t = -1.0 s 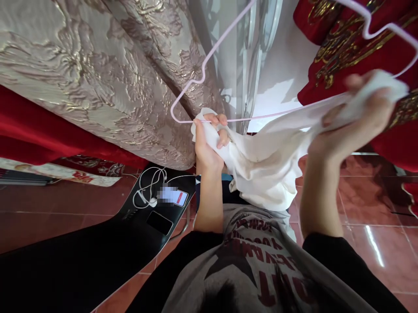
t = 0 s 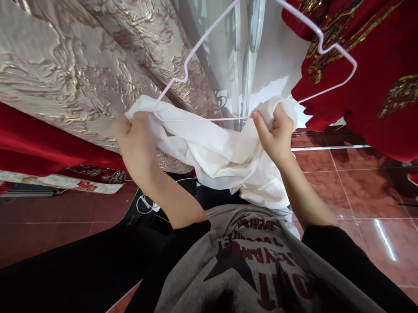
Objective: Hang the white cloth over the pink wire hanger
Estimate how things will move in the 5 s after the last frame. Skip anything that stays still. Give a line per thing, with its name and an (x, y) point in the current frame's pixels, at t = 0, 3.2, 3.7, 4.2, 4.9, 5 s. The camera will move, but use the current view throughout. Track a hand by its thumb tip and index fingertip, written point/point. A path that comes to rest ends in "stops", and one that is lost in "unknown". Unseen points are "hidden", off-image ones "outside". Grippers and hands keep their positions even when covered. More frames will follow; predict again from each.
white cloth: (242, 158) hidden (254, 166) (252, 167) (248, 162) (248, 164)
right hand: (255, 113)/(259, 119) (275, 90)/(269, 79) (243, 118)/(242, 118) (238, 117)/(241, 121) stops

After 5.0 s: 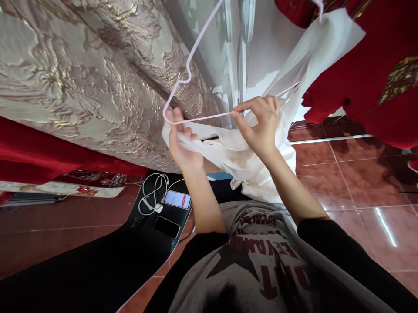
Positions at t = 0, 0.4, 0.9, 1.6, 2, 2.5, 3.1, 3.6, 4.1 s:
white cloth: (247, 160) (254, 157) (258, 154) (257, 153) (261, 156) (252, 159) (251, 156) (241, 156) (245, 154)
pink wire hanger: (248, 57) (248, 52) (246, 54) (252, 55) (255, 53) (260, 49) (265, 48) (263, 53) (263, 53)
left hand: (165, 120)/(173, 109) (185, 112)/(203, 120) (180, 115)/(198, 117) (179, 119)/(198, 120) (181, 116)/(198, 121) (192, 117)/(207, 120) (194, 136)/(198, 141) (153, 106)/(159, 119) (175, 76)/(195, 78)
right hand: (233, 111)/(237, 114) (271, 101)/(270, 91) (286, 86)/(288, 86) (333, 71)/(325, 86) unknown

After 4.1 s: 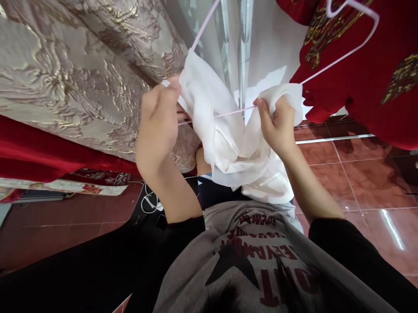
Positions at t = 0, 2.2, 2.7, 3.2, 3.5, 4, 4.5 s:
white cloth: (243, 155) (248, 147) (248, 147) (248, 147) (251, 152) (247, 156) (246, 157)
pink wire hanger: (261, 52) hidden hidden hidden (250, 45) (253, 54) (247, 54)
right hand: (261, 102)/(256, 106) (322, 3)/(358, 50) unknown

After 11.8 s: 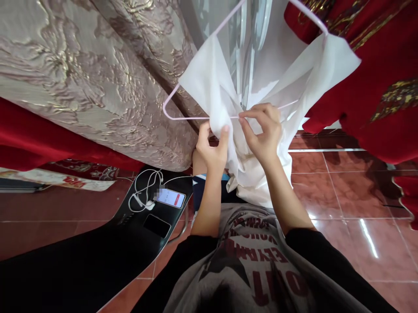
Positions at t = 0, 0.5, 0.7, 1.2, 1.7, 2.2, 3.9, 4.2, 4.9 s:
white cloth: (248, 156) (245, 157) (244, 157) (243, 155) (244, 160) (258, 153) (259, 156) (261, 153) (252, 153)
pink wire hanger: (258, 63) (254, 66) (257, 65) (257, 65) (251, 66) (251, 64) (260, 58) (276, 54) (274, 58)
left hand: (227, 127)/(219, 125) (205, 126)/(210, 128) (208, 124)/(215, 133) (136, 72)/(149, 53) (185, 116)/(194, 108) (194, 113)/(203, 124) (200, 112)/(205, 121) (216, 113)/(221, 120) (172, 119)/(174, 124)
right hand: (241, 118)/(239, 117) (240, 118)/(238, 117) (242, 118)/(240, 118) (241, 119)/(239, 117) (241, 121)/(236, 116) (294, 111)/(313, 98) unknown

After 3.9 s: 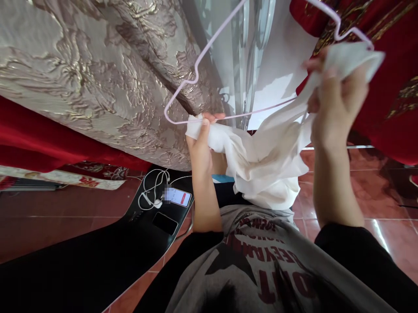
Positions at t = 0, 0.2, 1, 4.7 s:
white cloth: (268, 158) (270, 155) (260, 155) (265, 150)
pink wire hanger: (269, 59) (286, 54) (283, 57) (271, 60)
left hand: (208, 116)/(212, 124) (224, 116)/(228, 122) (180, 123)/(182, 128) (218, 82)/(201, 87)

